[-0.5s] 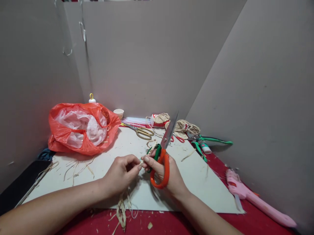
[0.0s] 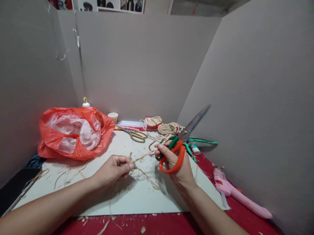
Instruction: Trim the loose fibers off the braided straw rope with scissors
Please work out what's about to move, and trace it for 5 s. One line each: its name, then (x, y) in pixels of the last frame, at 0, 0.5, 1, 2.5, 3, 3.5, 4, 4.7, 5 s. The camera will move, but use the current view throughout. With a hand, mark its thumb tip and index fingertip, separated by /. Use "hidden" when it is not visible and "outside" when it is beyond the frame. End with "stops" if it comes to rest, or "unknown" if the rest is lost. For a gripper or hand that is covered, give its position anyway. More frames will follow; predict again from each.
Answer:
orange and green handled scissors: (180, 140) (211, 135) (172, 146) (150, 150) (147, 152) (146, 154) (146, 155) (151, 152) (151, 152)
braided straw rope: (137, 159) (142, 145) (132, 180) (129, 165) (129, 164) (128, 165) (127, 165) stops
left hand: (135, 164)/(135, 171) (120, 158)/(126, 150) (123, 156)/(124, 137) (127, 146)/(126, 145) (127, 148)/(127, 147) (126, 149)/(125, 148) (126, 148)/(126, 147) (126, 148)/(127, 144) (125, 149)/(128, 142)
right hand: (160, 145)/(165, 144) (186, 133)/(193, 137) (155, 149)/(162, 149) (151, 157)/(158, 156) (148, 159)/(156, 157) (147, 161)/(156, 161) (149, 161)/(154, 161) (152, 159)/(157, 160) (151, 159)/(156, 158)

